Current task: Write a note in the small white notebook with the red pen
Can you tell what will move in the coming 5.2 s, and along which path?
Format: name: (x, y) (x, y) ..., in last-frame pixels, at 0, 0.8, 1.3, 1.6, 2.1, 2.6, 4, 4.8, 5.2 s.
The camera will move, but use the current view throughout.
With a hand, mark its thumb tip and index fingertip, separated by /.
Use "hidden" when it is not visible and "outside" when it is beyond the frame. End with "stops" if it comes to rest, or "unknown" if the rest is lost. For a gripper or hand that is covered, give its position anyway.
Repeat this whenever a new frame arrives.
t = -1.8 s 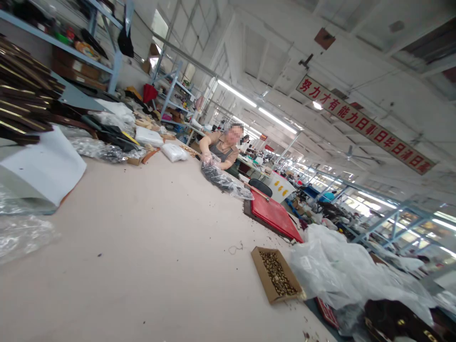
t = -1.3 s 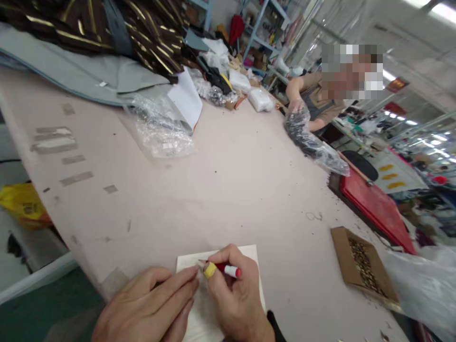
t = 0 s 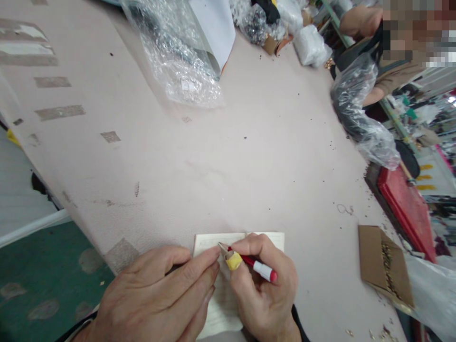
left hand: (198, 291)/(210, 286) (200, 292)/(212, 285) (195, 294)/(213, 284) (194, 292)/(211, 282) (195, 295)/(210, 286) (197, 290)/(216, 277) stops

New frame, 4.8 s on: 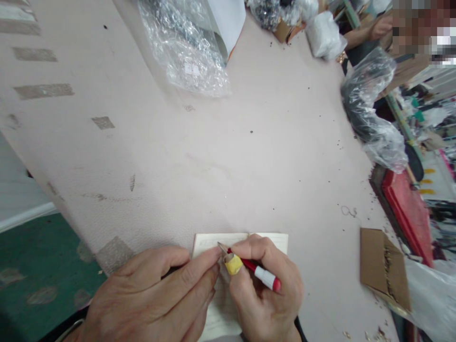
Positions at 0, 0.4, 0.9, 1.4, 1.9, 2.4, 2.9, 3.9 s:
left hand: (199, 295)/(216, 283) (199, 294)/(216, 279) (200, 291)/(218, 277) (200, 294)/(213, 281) (198, 296)/(213, 283) (199, 295)/(212, 284) (193, 297)/(212, 282) (188, 298)/(213, 286)

